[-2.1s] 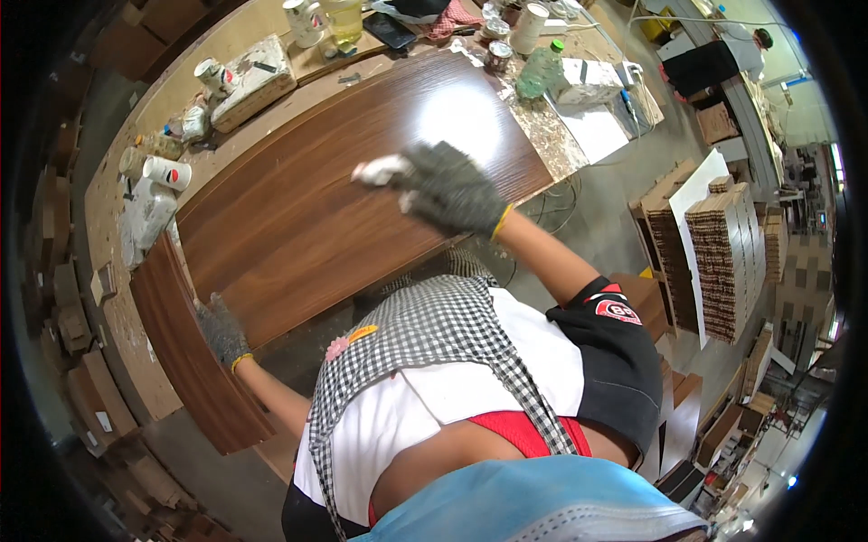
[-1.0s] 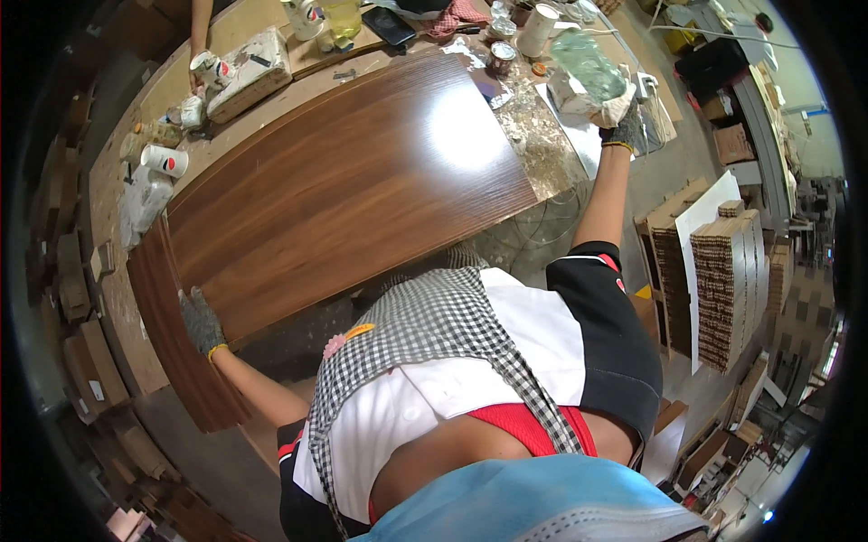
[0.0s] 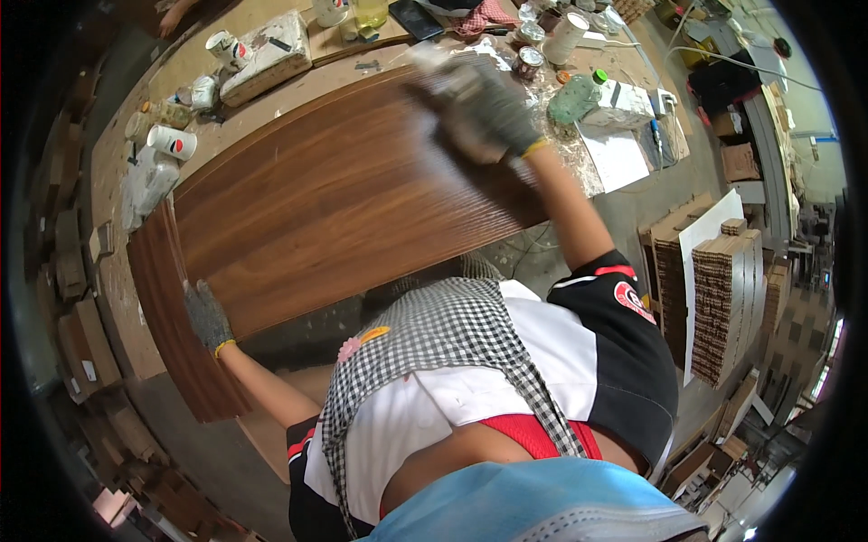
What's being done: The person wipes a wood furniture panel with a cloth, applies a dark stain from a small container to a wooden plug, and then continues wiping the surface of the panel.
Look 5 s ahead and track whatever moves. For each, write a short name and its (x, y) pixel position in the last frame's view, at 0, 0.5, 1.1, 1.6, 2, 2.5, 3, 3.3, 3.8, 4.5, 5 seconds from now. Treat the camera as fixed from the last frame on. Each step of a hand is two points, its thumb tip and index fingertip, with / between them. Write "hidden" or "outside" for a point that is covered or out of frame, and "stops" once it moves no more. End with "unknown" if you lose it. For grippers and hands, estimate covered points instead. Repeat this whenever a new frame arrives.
stained white cloth: (450, 84) (404, 70) (332, 86) (290, 105) (254, 126) (170, 336) (209, 329) (204, 323) (509, 149) (359, 195) (359, 195)
right hand: (448, 104)/(448, 83) (416, 95)/(416, 71) (345, 110)/(356, 90) (318, 114)/(323, 103) (288, 130)/(292, 118) (196, 294)/(185, 291) (239, 354)/(227, 359) (233, 344)/(217, 344) (515, 146)/(522, 140) (567, 61)/(569, 61) (548, 60)/(557, 64)

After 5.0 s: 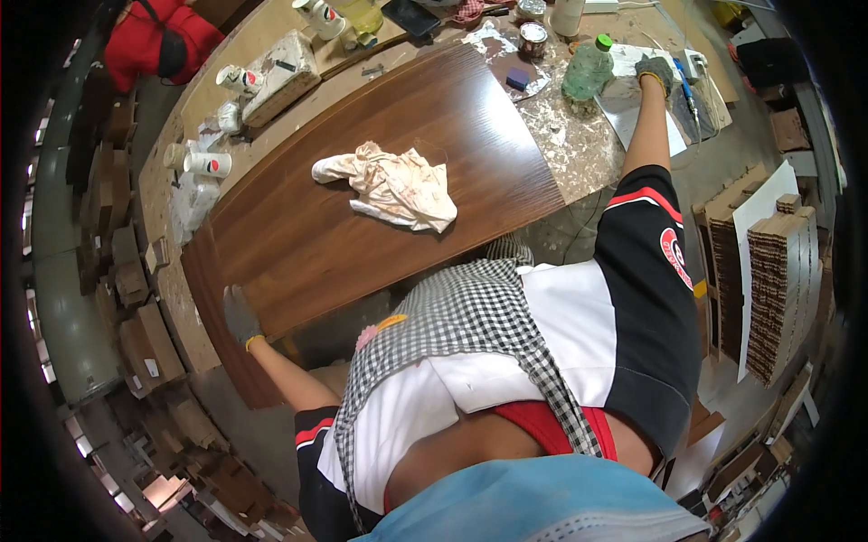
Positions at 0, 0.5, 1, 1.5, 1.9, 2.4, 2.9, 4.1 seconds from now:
left hand: (236, 288)/(227, 287) (456, 223)/(440, 173) (499, 247)/(493, 176) (500, 245)/(492, 178) stops
right hand: (641, 58)/(650, 64) (528, 55)/(510, 39) (483, 51)/(479, 44) (485, 47)/(483, 42) (487, 49)/(487, 44) (479, 44)/(482, 40) (482, 50)/(485, 45) (487, 54)/(489, 49)

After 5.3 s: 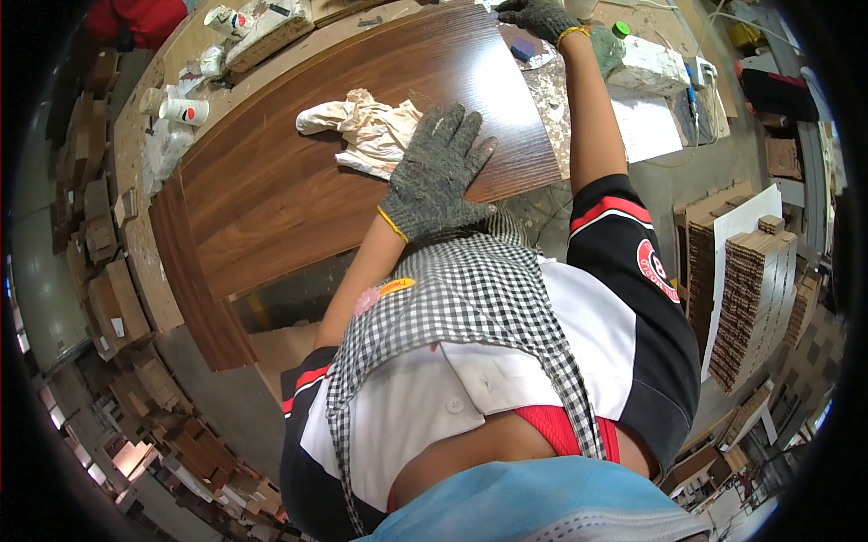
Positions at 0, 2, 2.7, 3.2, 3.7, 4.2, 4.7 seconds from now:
stained white cloth: (369, 133) (269, 182) (268, 182) (266, 180) (267, 180) (267, 181) (224, 225)
right hand: (498, 16)/(503, 13) (470, 19)/(480, 14) (459, 24)/(469, 15) (377, 51)/(389, 38) (388, 46)/(402, 34) (384, 45)/(394, 37) (353, 61)/(363, 47)

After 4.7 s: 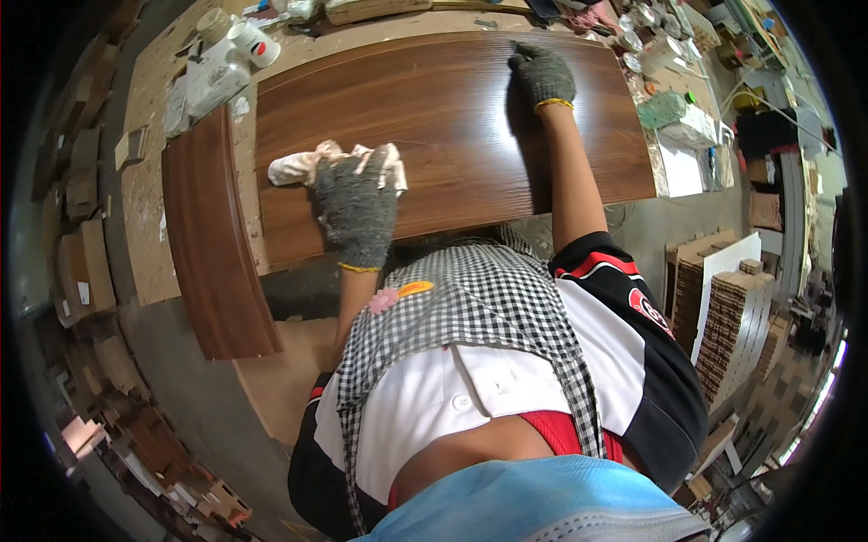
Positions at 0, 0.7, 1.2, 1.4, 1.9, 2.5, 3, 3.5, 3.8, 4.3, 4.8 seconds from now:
stained white cloth: (335, 163) (274, 189) (249, 228) (273, 225) (286, 206) stops
left hand: (389, 173)/(382, 150) (279, 188)/(264, 181) (246, 230)/(242, 222) (261, 236)/(248, 236) (300, 220)/(282, 212) stops
right hand: (512, 55)/(516, 46) (377, 59)/(384, 59) (308, 83)/(312, 79) (284, 98)/(289, 92) (331, 88)/(334, 81) (320, 89)/(329, 83) (314, 89)/(324, 81) stops

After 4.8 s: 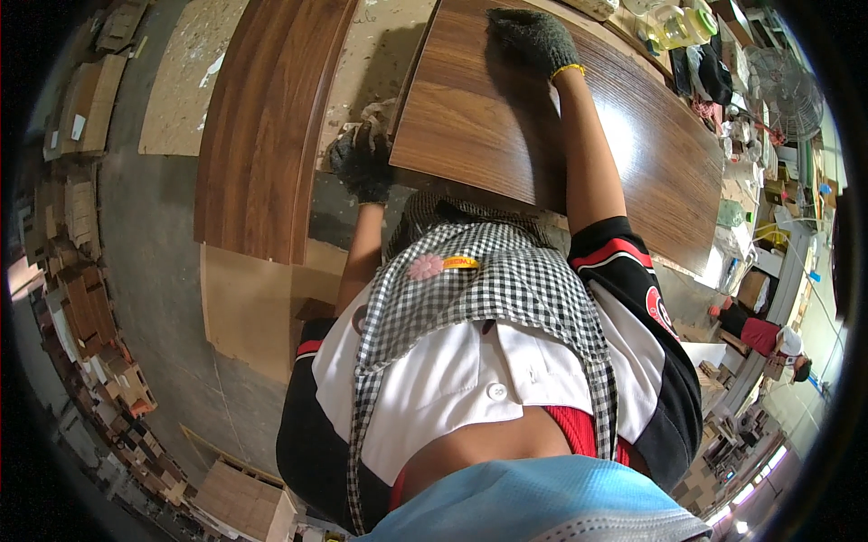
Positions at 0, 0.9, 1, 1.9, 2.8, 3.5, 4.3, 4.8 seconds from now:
stained white cloth: (373, 119) (370, 119) (372, 119) (370, 121) (319, 224) (344, 91) (367, 82) (413, 96)
left hand: (381, 137)/(366, 125) (379, 137)/(364, 125) (381, 135)/(367, 123) (379, 137)/(368, 127) (303, 219)/(291, 209) (338, 91)/(339, 68) (407, 79)/(399, 59) (328, 98)/(319, 73)
right hand: (496, 23)/(496, 17) (492, 21)/(494, 17) (495, 22)/(495, 17) (477, 48)/(474, 37) (446, 200)/(414, 178) (552, 65)/(550, 60) (710, 213)/(718, 213) (702, 139)/(707, 128)

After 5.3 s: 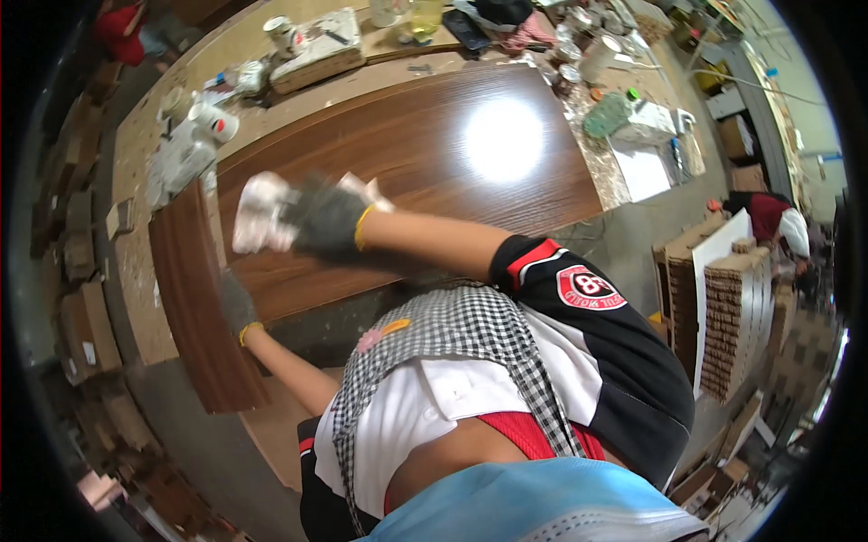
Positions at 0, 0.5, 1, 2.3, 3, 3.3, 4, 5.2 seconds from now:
stained white cloth: (278, 213) (613, 113) (537, 129) (615, 132) (534, 108) (312, 133) (371, 134) (417, 127)
green plastic bottle: (609, 114) (609, 114) (609, 114) (637, 103) (600, 118) stops
left hand: (228, 274)/(227, 269) (226, 271)/(225, 269) (224, 273)/(222, 270) (214, 284)/(210, 278) (229, 269)/(219, 257) (236, 261)/(227, 255) stops
right hand: (295, 243)/(287, 218) (555, 99)/(556, 88) (534, 145)/(535, 139) (620, 124)/(632, 115) (519, 82)/(534, 64) (297, 155)/(306, 125) (365, 165)/(362, 142) (395, 161)/(396, 139)

